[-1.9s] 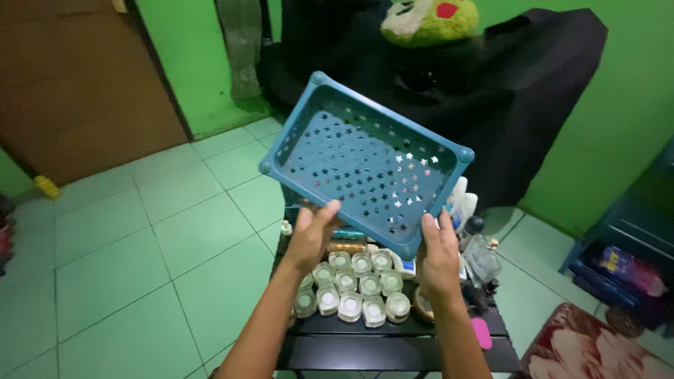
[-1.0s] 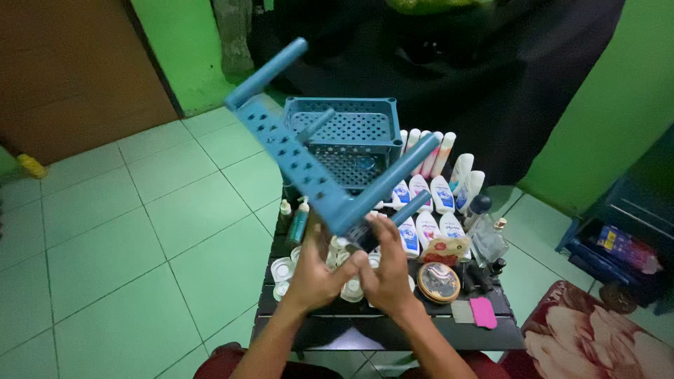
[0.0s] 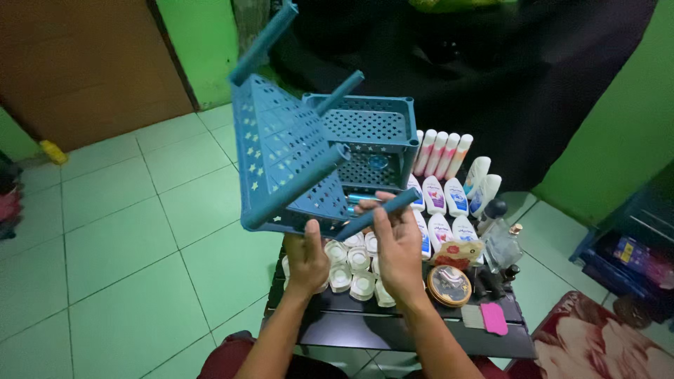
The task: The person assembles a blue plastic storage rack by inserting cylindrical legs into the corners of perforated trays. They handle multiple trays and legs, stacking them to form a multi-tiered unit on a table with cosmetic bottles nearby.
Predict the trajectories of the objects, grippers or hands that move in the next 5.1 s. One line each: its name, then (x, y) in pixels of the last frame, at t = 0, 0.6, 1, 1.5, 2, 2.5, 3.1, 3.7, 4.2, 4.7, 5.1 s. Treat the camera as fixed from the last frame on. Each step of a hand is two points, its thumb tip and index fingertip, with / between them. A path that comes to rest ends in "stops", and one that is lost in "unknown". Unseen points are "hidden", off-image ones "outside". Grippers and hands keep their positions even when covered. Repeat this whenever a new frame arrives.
blue perforated plastic tray: (286, 160) (284, 158) (279, 151) (257, 146) (232, 141) (240, 138) (316, 173) (298, 157) (272, 153) (283, 144) (293, 138)
blue cylindrical plastic leg: (378, 214) (378, 212) (367, 209) (378, 191) (399, 125) (368, 121) (359, 124) (349, 128) stops
blue cylindrical plastic leg: (339, 94) (333, 92) (328, 90) (299, 91) (296, 73) (313, 72) (420, 148) (424, 189) (387, 208) (390, 213) (391, 213)
blue cylindrical plastic leg: (264, 42) (264, 40) (254, 37) (228, 34) (203, 35) (224, 37) (362, 77) (385, 112) (363, 131) stops
blue cylindrical plastic leg: (300, 183) (318, 190) (299, 175) (285, 156) (171, 150) (153, 148) (217, 128) (238, 54) (230, 48) (248, 37) (266, 31)
left hand: (313, 222)/(322, 219) (317, 227)/(325, 224) (303, 217)/(308, 207) (286, 208)/(285, 192) (233, 193)/(226, 166) (220, 188)/(224, 164) (241, 189)/(267, 175) (329, 233)/(335, 211) (339, 222)/(342, 223) (345, 228)/(344, 221) (347, 229)/(347, 216)
right hand: (380, 213)/(380, 198) (382, 190)/(377, 215) (374, 190)/(366, 208) (382, 190)/(381, 187) (402, 133)/(410, 128) (375, 122)/(382, 111) (415, 178)/(413, 156) (393, 211)/(394, 199) (381, 214)/(378, 206) (387, 205)/(384, 210) (391, 206)/(385, 210)

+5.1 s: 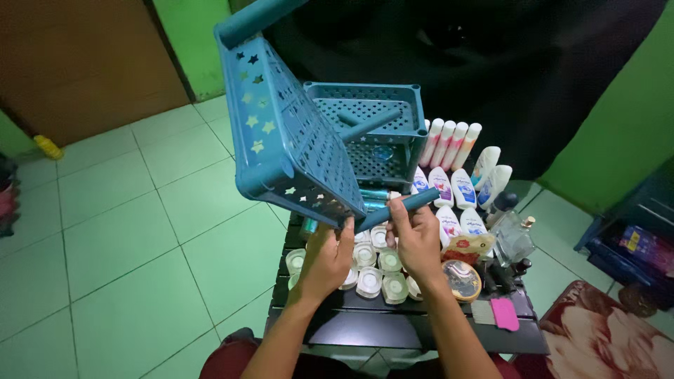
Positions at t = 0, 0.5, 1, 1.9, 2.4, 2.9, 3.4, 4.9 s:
blue perforated plastic tray: (292, 132) (291, 131) (253, 126) (200, 136) (210, 144) (256, 144) (283, 135) (291, 116)
blue cylindrical plastic leg: (397, 211) (399, 208) (381, 205) (408, 131) (366, 116) (361, 115) stops
blue cylindrical plastic leg: (370, 125) (380, 124) (362, 123) (324, 89) (324, 98) (381, 141) (392, 196) (385, 207)
blue cylindrical plastic leg: (260, 15) (274, 7) (213, 18) (124, 15) (152, 31) (252, 21) (353, 9) (365, 36)
left hand: (351, 228)/(351, 215) (352, 219)/(350, 226) (327, 211)/(327, 223) (279, 199)/(279, 185) (269, 198)/(269, 179) (283, 210)/(291, 193) (269, 236)/(285, 198) (320, 231)/(328, 211)
right hand: (396, 204)/(390, 208) (398, 203)/(394, 205) (382, 206)/(378, 196) (411, 154)/(405, 159) (387, 115)/(388, 105) (397, 188)/(404, 160) (408, 194)/(403, 192) (393, 200)/(387, 208)

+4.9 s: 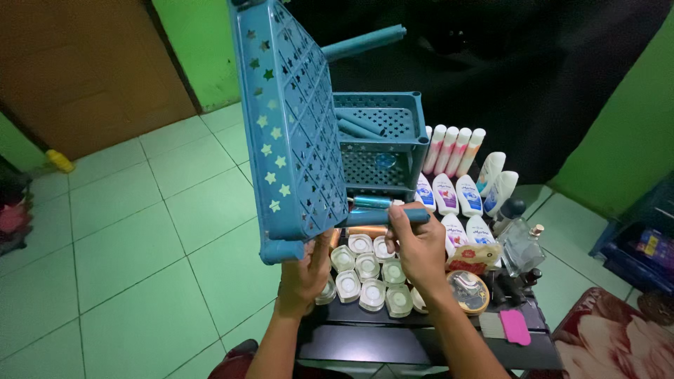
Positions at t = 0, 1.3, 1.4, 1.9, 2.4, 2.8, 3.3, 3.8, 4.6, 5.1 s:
blue perforated plastic tray: (290, 126) (300, 120) (304, 116) (299, 125) (317, 125) (329, 102) (356, 76) (336, 72) (331, 82) (330, 66)
blue cylindrical plastic leg: (388, 217) (367, 225) (368, 224) (368, 223) (357, 234) (354, 202) (370, 164) (366, 161) (359, 165) (365, 152)
blue cylindrical plastic leg: (363, 43) (362, 72) (367, 68) (363, 57) (363, 112) (370, 110) (379, 109) (365, 109) (367, 123) (377, 120)
left hand: (322, 242)/(329, 222) (319, 230)/(318, 220) (317, 229)/(316, 217) (311, 238)/(319, 219) (310, 230)/(312, 219) (301, 185)/(310, 175) (323, 124)/(327, 144) (312, 120)/(323, 138) (312, 126)/(317, 147) (310, 106)/(325, 125)
right hand: (396, 209)/(390, 218) (343, 236)/(374, 233) (343, 236)/(376, 232) (342, 236)/(375, 225) (333, 245)/(350, 236) (334, 212)/(358, 217) (347, 171)/(387, 184) (344, 175)/(382, 163) (345, 165)/(380, 186) (347, 166)/(392, 160)

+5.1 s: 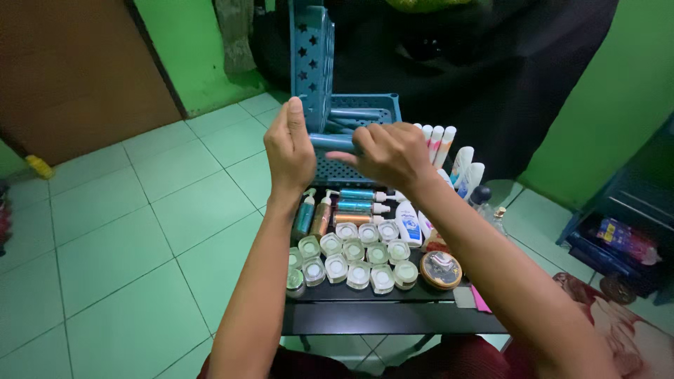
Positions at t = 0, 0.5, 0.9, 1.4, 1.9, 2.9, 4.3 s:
blue perforated plastic tray: (312, 65) (241, 60) (200, 111) (212, 119) (245, 138) (323, 144) (302, 160)
blue cylindrical plastic leg: (345, 143) (409, 113) (389, 123) (355, 113) (356, 121) stops
blue cylindrical plastic leg: (356, 114) (327, 89) (317, 78) (322, 88) (355, 124) (398, 209) (363, 223)
left hand: (294, 101)/(308, 119) (211, 102)/(245, 114) (160, 179)/(172, 149) (157, 186)/(172, 158) (183, 191)/(204, 168) (245, 219)/(266, 185) (324, 213)/(324, 230)
right hand: (330, 158)/(370, 151) (400, 113)/(422, 117) (397, 135)/(404, 128) (365, 117)/(372, 108) (392, 155)/(391, 138) (403, 198)/(377, 196) (357, 224)/(362, 246)

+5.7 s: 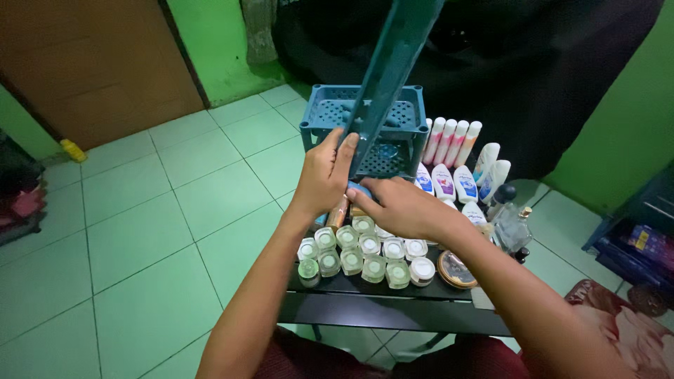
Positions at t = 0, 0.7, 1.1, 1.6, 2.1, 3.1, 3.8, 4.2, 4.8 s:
blue perforated plastic tray: (388, 79) (367, 91) (350, 95) (297, 94) (268, 123) (395, 183) (366, 225) stops
blue cylindrical plastic leg: (363, 194) (363, 189) (362, 187) (425, 135) (400, 99) (390, 113) stops
left hand: (356, 140)/(355, 141) (333, 149)/(338, 166) (327, 146)/(333, 159) (270, 143)/(293, 147) (270, 193)/(280, 185) (323, 247)/(333, 227) (308, 256)/(321, 244) (314, 254)/(326, 245) (334, 248)/(335, 231)
right hand: (349, 196)/(364, 205) (347, 205)/(369, 193) (348, 201)/(378, 188) (413, 147)/(433, 138) (405, 108)/(408, 92) (524, 164)/(482, 151) (426, 231)/(436, 219) (429, 232)/(436, 218) (433, 220)/(442, 207)

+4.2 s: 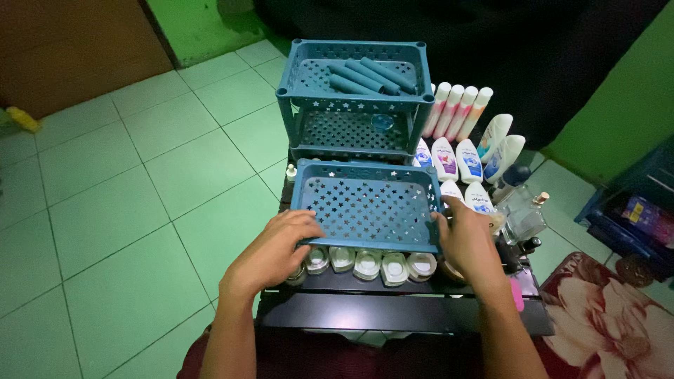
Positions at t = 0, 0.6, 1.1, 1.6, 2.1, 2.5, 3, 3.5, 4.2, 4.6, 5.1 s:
blue cylindrical plastic leg: (351, 85) (351, 85) (351, 85) (351, 85) (357, 82) (356, 75) (367, 102) (357, 216) (349, 204) (335, 198) hidden
blue cylindrical plastic leg: (356, 77) (356, 77) (356, 77) (356, 77) (359, 75) (356, 69) (380, 103) (367, 195) (350, 184) (375, 174) (371, 188)
blue cylindrical plastic leg: (372, 76) (372, 76) (372, 76) (372, 76) (368, 71) (361, 65) (402, 63) (383, 174) (405, 171) (417, 169) (409, 165)
blue cylindrical plastic leg: (389, 75) (389, 75) (389, 75) (389, 75) (376, 66) (386, 86) (404, 120) (401, 195) (416, 196) (425, 196) (416, 200)
left hand: (307, 248)/(321, 237) (331, 243)/(330, 222) (341, 191)/(335, 180) (342, 194)/(335, 184) (330, 190)/(326, 179) (330, 191)/(325, 182) (332, 187)/(332, 177) (367, 185)/(372, 181) (337, 176)/(343, 168) (331, 173)/(326, 170) (323, 174)/(297, 157)
right hand: (436, 216)/(443, 200) (443, 206)/(453, 190) (394, 105)/(401, 97) (361, 99)/(375, 69) (368, 95)/(385, 63) (370, 92)/(381, 60) (383, 116)/(379, 98) (379, 201)/(374, 205) (391, 196)/(384, 200) (391, 207)/(400, 208) (393, 211)/(404, 209)

